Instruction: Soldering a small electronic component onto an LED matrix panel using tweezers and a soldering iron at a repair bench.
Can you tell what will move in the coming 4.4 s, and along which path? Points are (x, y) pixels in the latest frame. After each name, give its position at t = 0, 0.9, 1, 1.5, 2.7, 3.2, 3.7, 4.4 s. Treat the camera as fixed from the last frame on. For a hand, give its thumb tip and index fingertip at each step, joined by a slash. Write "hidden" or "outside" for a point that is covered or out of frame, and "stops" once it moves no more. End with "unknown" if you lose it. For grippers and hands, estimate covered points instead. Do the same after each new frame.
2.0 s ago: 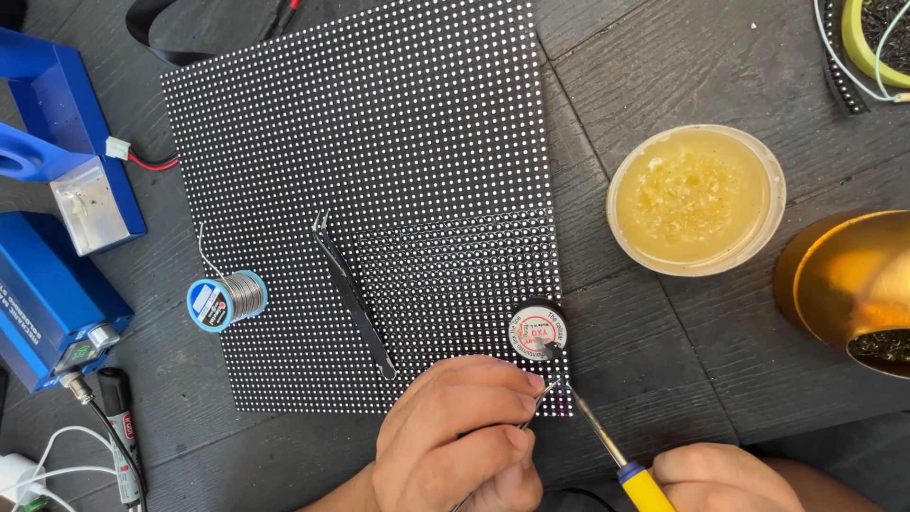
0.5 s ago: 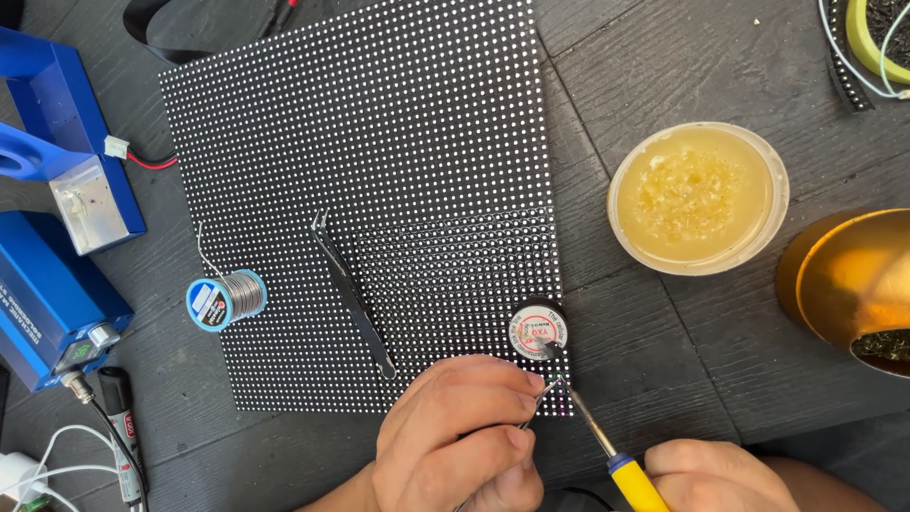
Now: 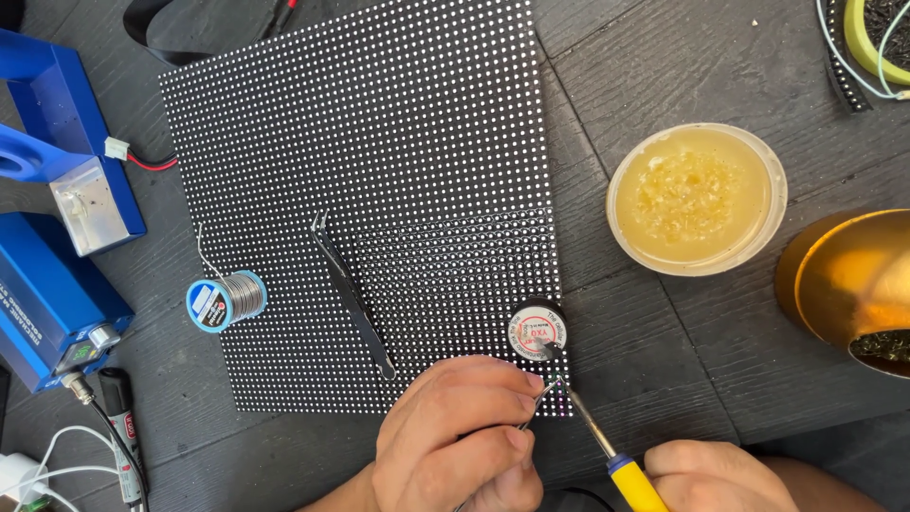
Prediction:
silver perforated tweezers: (523, 422) (525, 426) (527, 426) (528, 427) (530, 428) (530, 432) (529, 441) (510, 470)
right hand: (657, 492)/(637, 506) outside outside (657, 510)/(660, 511) outside/(663, 510) outside (649, 493)/outside (653, 498)/outside

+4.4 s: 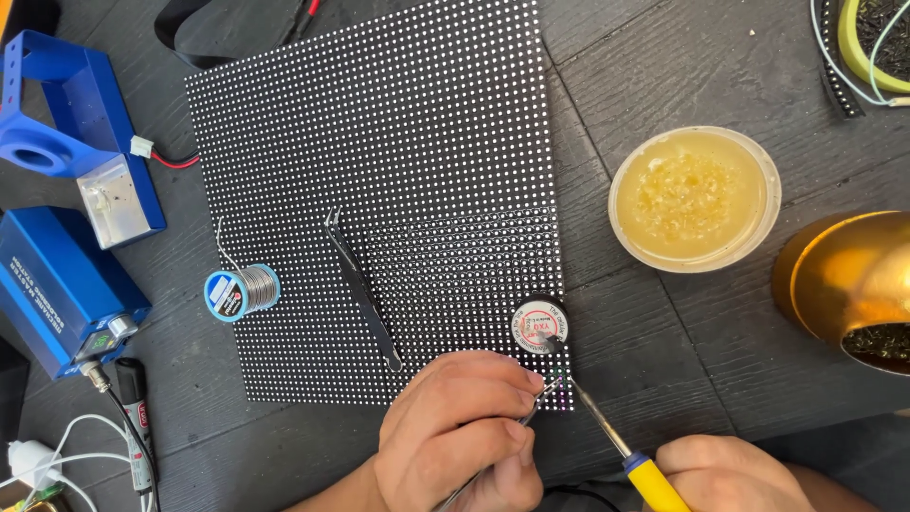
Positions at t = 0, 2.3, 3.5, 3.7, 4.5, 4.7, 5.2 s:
yellow and blue soldering iron: (646, 474) outside outside outside (711, 436) (704, 433) (702, 437)
silver perforated tweezers: (509, 438) (448, 321) (451, 290) stops
blue solder wire spool: (242, 292) hidden outside outside (565, 467) (567, 460) (562, 454)
left hand: (523, 443)/(513, 433) (424, 311)/(457, 297) outside outside (614, 428)/(595, 379) (590, 372)/(587, 385) (606, 376)/(594, 381)

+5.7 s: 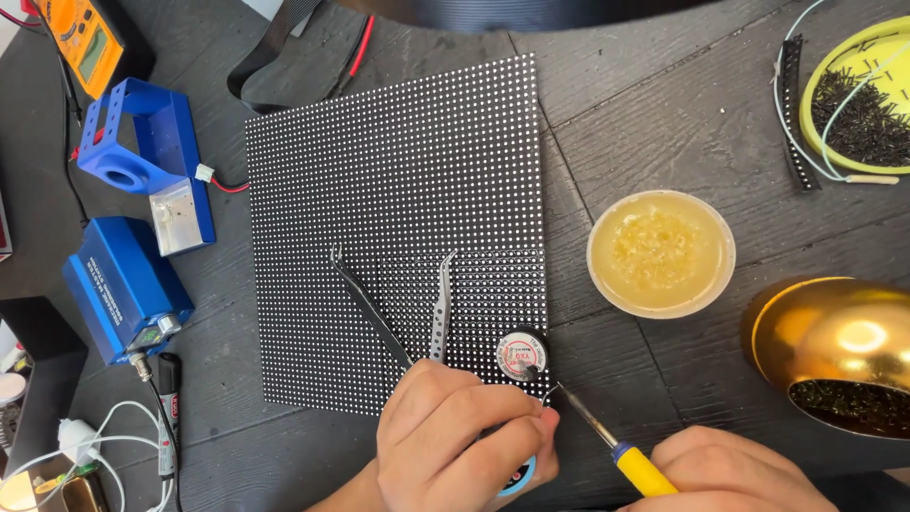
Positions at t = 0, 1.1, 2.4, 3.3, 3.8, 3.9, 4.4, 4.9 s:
silver perforated tweezers: (441, 319) (441, 319) (441, 319) (441, 319) (394, 330) (412, 349) (510, 460) (497, 460)
blue solder wire spool: (513, 471) (520, 467) (248, 339) (279, 324) stops
left hand: (547, 397)/(536, 427) (548, 393)/(538, 420) (283, 288)/(251, 306) (459, 324)/(408, 348) (386, 354)/(371, 342) (386, 398)/(383, 343) outside/(505, 438) (521, 483)/(528, 469)

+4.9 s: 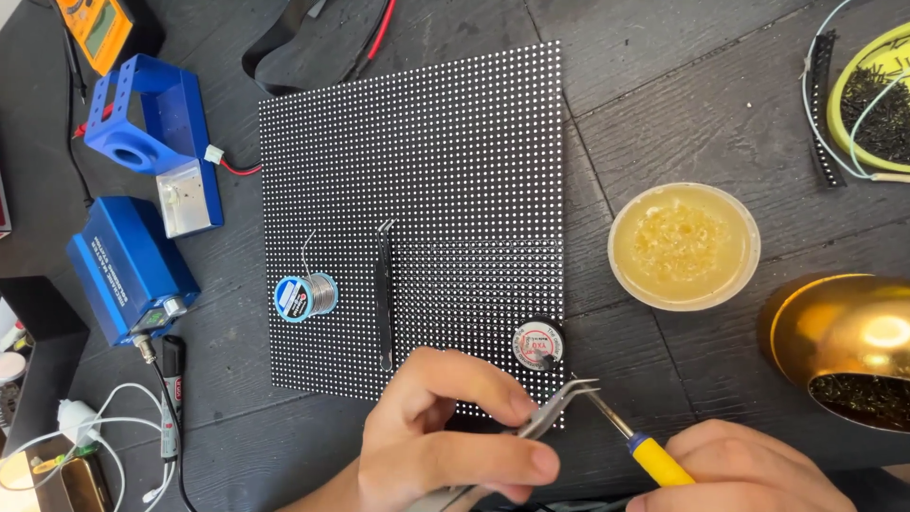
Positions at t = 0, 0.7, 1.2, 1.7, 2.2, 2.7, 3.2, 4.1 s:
yellow and blue soldering iron: (655, 458) (654, 457) (655, 456) (654, 455) (655, 456) (655, 456) (655, 455) outside
silver perforated tweezers: (509, 448) (478, 447) (478, 434) (473, 432) (476, 430) (476, 430) (473, 429) (470, 452)
left hand: (537, 470)/(545, 456) (535, 411)/(519, 425) (530, 400)/(512, 417) (525, 396)/(509, 417) (527, 396)/(512, 414) (526, 395)/(510, 411) (522, 395)/(508, 412) (540, 430)/(527, 441)
right hand: outside/(635, 505) outside/(635, 501) outside/(639, 499) outside/(639, 498) outside/(641, 498) outside/(640, 497) outside/(638, 498) outside

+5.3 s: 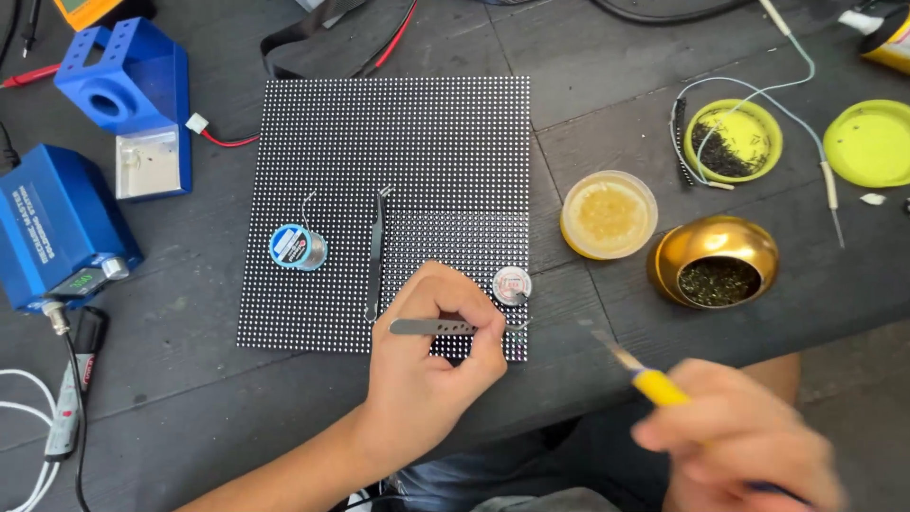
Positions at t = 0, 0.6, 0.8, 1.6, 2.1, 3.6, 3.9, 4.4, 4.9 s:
yellow and blue soldering iron: (665, 394) (615, 321) (605, 285) (598, 282) (589, 287) (659, 336) (653, 347) (601, 450) (573, 457)
silver perforated tweezers: (452, 327) (464, 296) (464, 294) (447, 295) (446, 296) (460, 281) (467, 286) (491, 299) (508, 298)
left hand: (494, 321)/(485, 326) (503, 284)/(492, 285) (508, 285)/(492, 284) (493, 286)/(476, 287) (493, 290)/(476, 288) (493, 279)/(490, 271) (499, 284)/(501, 275) (519, 288)/(524, 280) (540, 284)/(537, 281)
right hand: (760, 490)/(699, 453) (648, 384)/(630, 381) (596, 343)/(573, 330) (525, 308)/(530, 283) (524, 305)/(525, 291) (641, 382)/(644, 354) (652, 387)/(643, 383) (600, 455)/(627, 463) (604, 459)/(579, 456)

